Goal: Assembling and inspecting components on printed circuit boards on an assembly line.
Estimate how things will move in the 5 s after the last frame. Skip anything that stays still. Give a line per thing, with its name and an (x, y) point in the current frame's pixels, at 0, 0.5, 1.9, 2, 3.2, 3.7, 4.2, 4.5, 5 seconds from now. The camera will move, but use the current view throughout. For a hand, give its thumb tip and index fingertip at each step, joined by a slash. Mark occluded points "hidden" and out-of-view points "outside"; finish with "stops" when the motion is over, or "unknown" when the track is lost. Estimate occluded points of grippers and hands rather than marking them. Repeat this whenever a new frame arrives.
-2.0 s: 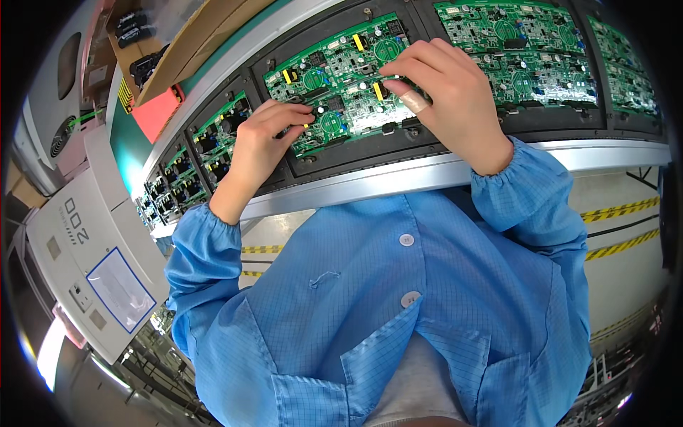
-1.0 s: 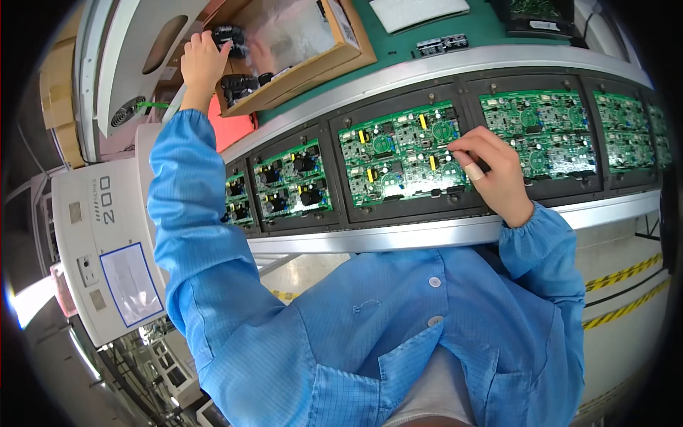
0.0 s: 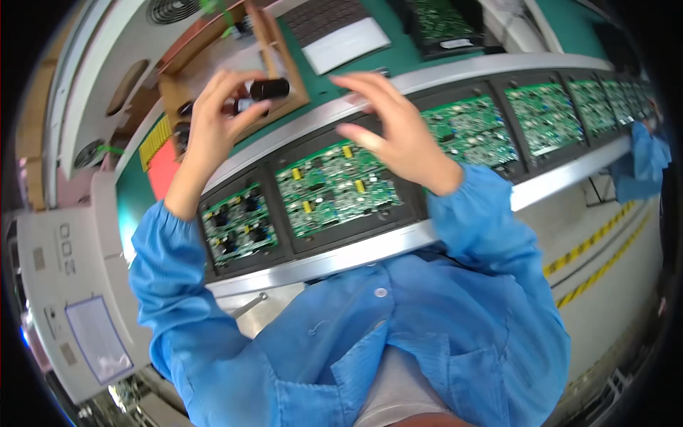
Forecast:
large black cylindrical capacitor: (270, 89) (321, 120) (364, 150) (364, 149) (357, 152) stops
large black cylindrical capacitor: (239, 106) (297, 125) hidden hidden (304, 175) stops
large black cylindrical capacitor: hidden hidden hidden hidden (221, 109) (315, 204) (320, 208) (320, 210) (315, 210)
large black cylindrical capacitor: hidden hidden hidden hidden (320, 92) (370, 191) (367, 195) stops
left hand: (264, 104)/(260, 77) (303, 140)/(302, 107) (314, 174)/(321, 162) (314, 174)/(321, 164) (239, 119)/(229, 101) (320, 215)/(323, 194) (317, 217)/(328, 198) (314, 218)/(326, 201) (291, 211)/(299, 198)
right hand: (344, 130)/(337, 84) (320, 136)/(311, 108) (377, 156)/(363, 141) (377, 157)/(363, 141) (339, 98)/(318, 86) (393, 192)/(377, 178) (382, 199)/(370, 182) (381, 199)/(368, 183) (379, 203)/(364, 186)

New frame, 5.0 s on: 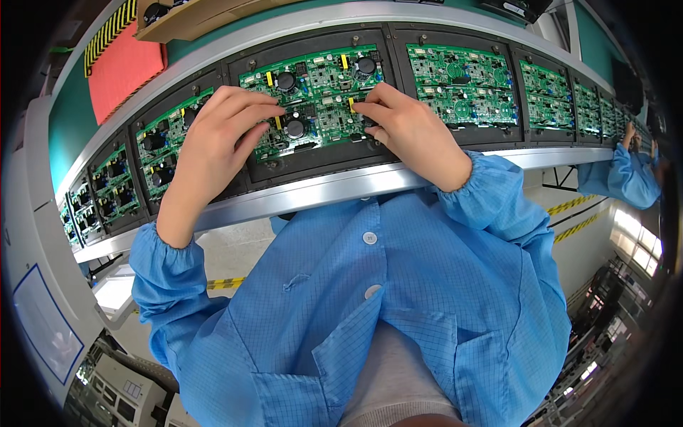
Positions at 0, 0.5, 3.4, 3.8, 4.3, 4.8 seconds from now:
large black cylindrical capacitor: (370, 121) (365, 113) (406, 104) stops
left hand: (261, 128)/(276, 110) (263, 129)/(271, 114) (514, 18)/(512, 17) (496, 86)/(496, 81) (511, 102)/(511, 91) (505, 98)/(509, 88)
right hand: (372, 131)/(359, 108) (384, 127)/(369, 100) (501, 107)/(507, 97) (512, 105)/(519, 96) stops

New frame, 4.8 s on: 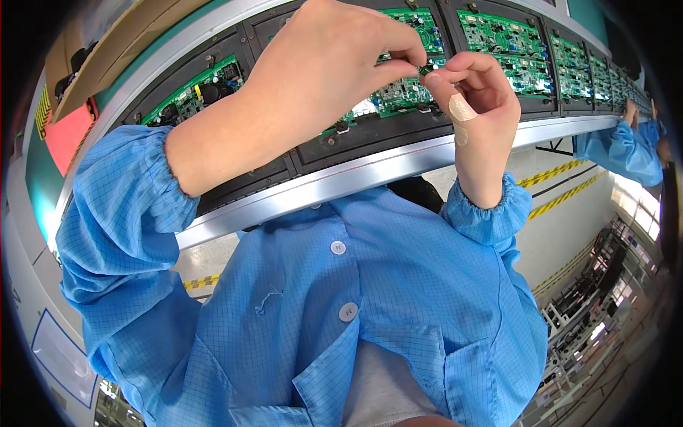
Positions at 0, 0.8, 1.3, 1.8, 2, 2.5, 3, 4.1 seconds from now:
left hand: (407, 71)/(412, 55) (304, 82)/(306, 70) (310, 97)/(317, 91) (312, 103)/(326, 95) (313, 100)/(327, 93) (317, 105)/(328, 100) unknown
right hand: (429, 80)/(443, 64) (436, 80)/(447, 63) (432, 79)/(442, 65) (437, 77)/(449, 68) (453, 71)/(466, 62) outside unknown

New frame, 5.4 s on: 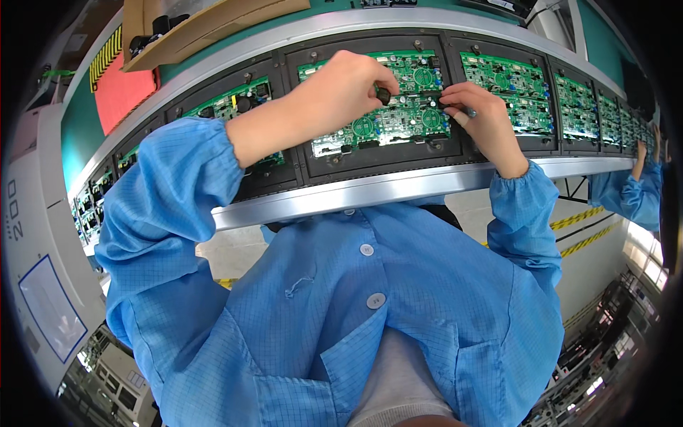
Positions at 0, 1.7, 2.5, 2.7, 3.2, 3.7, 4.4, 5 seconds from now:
yellow and black transformer: hidden hidden hidden hidden outside (414, 64) (408, 63) (405, 63)
yellow and black transformer: hidden hidden hidden hidden outside (430, 64) (427, 64) (419, 108)
yellow and black transformer: hidden hidden hidden hidden (87, 80) (268, 42) (335, 75) (332, 70)
yellow and black transformer: hidden hidden hidden hidden (90, 85) (250, 47) (297, 76) (333, 102)
left hand: (378, 105)/(394, 92) (100, 77)/(94, 77) (103, 68)/(97, 66) (101, 77)/(95, 75) (91, 73)/(84, 76) (265, 55)/(262, 32) (331, 84)/(340, 68) (334, 113)/(345, 102)
right hand: (449, 111)/(445, 98) (155, 11)/(158, 11) (160, 7)/(161, 6) (150, 11)/(150, 12) outside (423, 73)/(417, 50) (423, 67)/(418, 50) (423, 118)/(418, 97)

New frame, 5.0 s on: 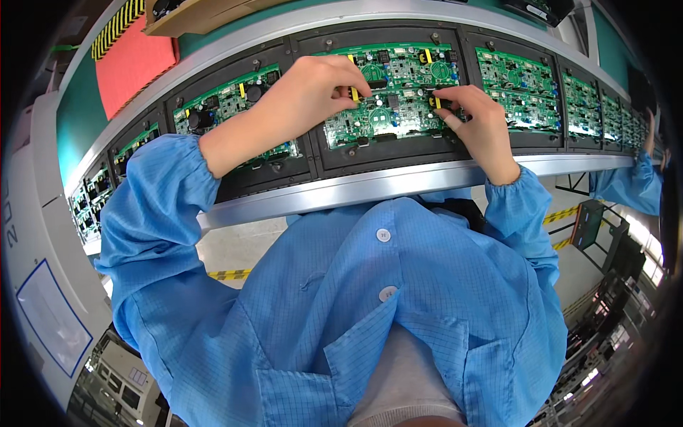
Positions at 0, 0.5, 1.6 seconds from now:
yellow and black transformer: (353, 94) (364, 107) hidden
left hand: (355, 105)/(367, 94) (358, 116)/(369, 102) (356, 116)/(362, 109)
right hand: (441, 112)/(437, 92) (440, 110)/(435, 90) outside

